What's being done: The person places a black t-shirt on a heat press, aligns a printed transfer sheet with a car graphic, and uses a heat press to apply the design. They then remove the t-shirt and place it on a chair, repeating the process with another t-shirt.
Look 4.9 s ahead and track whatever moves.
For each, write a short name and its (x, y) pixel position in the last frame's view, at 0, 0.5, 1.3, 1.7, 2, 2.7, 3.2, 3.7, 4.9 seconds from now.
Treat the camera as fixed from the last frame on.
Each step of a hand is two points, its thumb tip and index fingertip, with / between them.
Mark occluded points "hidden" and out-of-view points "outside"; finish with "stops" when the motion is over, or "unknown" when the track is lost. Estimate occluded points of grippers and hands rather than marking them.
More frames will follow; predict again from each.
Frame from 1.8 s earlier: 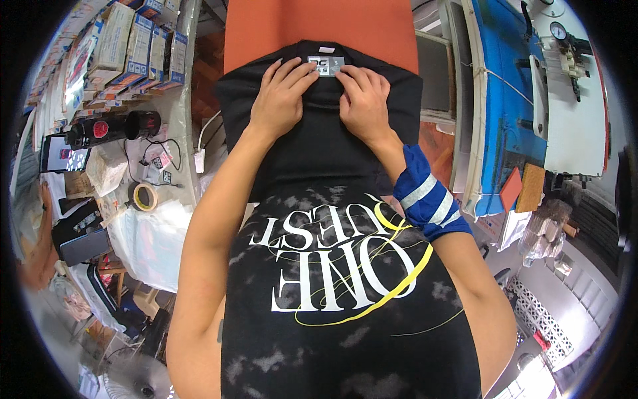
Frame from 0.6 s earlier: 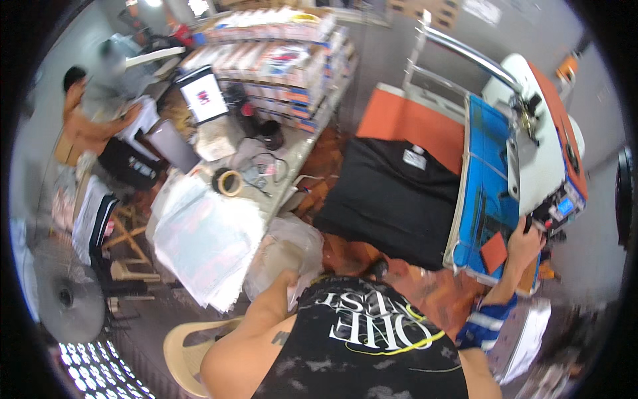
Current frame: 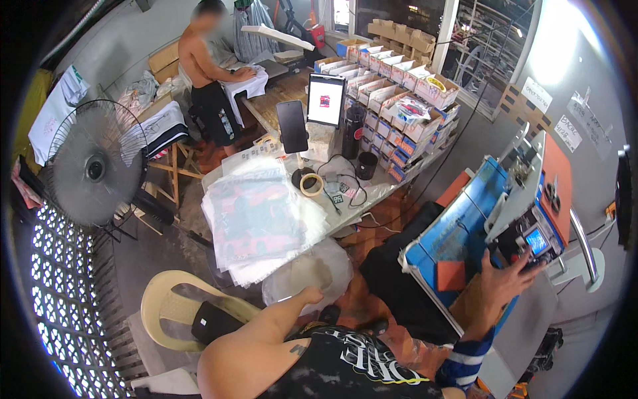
heat press swing head with blue platen: (493, 224) (493, 243) (474, 236) (469, 222) (464, 224) (467, 234) (483, 238) (483, 232) (473, 217)
left hand: (322, 298)/(319, 298) (286, 351)/(284, 351) outside outside outside (252, 374)/(251, 371) (343, 348)/(339, 349) (343, 333)/(339, 334) (331, 294)/(327, 295)
right hand: (495, 254)/(535, 246) (482, 239)/(516, 228) (462, 222)/(473, 205) (446, 212)/(462, 196) (448, 211)/(463, 195) (451, 233)/(469, 214) (454, 245)/(472, 223) (455, 246)/(472, 225) (458, 229)/(469, 233)

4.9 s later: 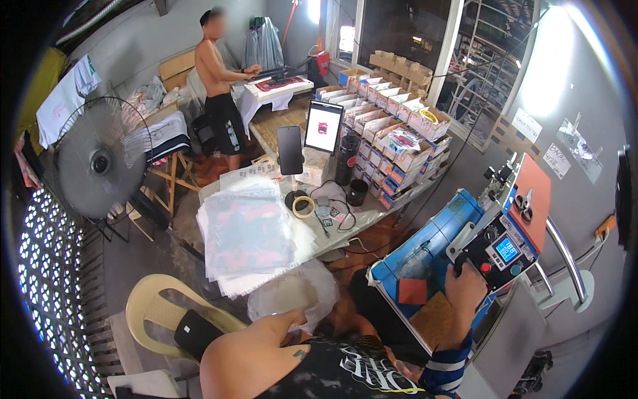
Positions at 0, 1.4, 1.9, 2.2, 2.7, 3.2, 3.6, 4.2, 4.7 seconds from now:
plain black t-shirt: (377, 309) (377, 309) (377, 309) (377, 309) (377, 309) (377, 309) (417, 292) (419, 296) (419, 296)
heat press swing head with blue platen: (469, 254) (471, 254) (471, 249) (469, 248) (470, 254) (488, 278) (522, 323) (512, 341) (519, 345)
left hand: (313, 322)/(310, 322) (364, 354)/(361, 349) unknown
right hand: (452, 267)/(463, 271) (441, 275)/(457, 263) (443, 272)/(459, 259) (444, 274)/(459, 260) (448, 276)/(462, 264) (472, 309)/(485, 305) (515, 350)/(519, 360) (521, 362)/(525, 370) (523, 369)/(527, 374)

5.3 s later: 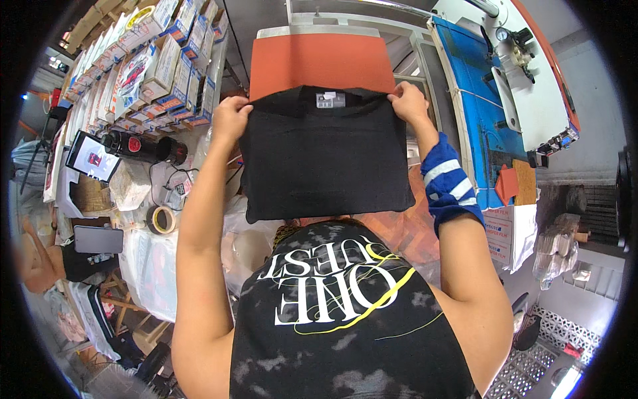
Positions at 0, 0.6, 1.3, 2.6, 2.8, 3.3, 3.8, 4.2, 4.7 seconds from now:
plain black t-shirt: (325, 155) (329, 157) (336, 110) (326, 110) (329, 108) (324, 119) (327, 127) (332, 132) (321, 142)
left hand: (255, 106)/(251, 101) (261, 111)/(254, 100) (214, 39)/(214, 38) (258, 37)/(251, 40) (286, 33)/(284, 29) (314, 125)/(314, 100) (250, 169)/(253, 171) (239, 175)/(244, 174) (242, 185)/(247, 182)
right hand: (390, 101)/(396, 96) (391, 111)/(397, 101) (446, 38)/(444, 35) (389, 40)/(393, 41) (360, 34)/(366, 31) (351, 112)/(364, 90) (406, 166)/(402, 172) (419, 170)/(412, 173) (420, 179)/(413, 178)

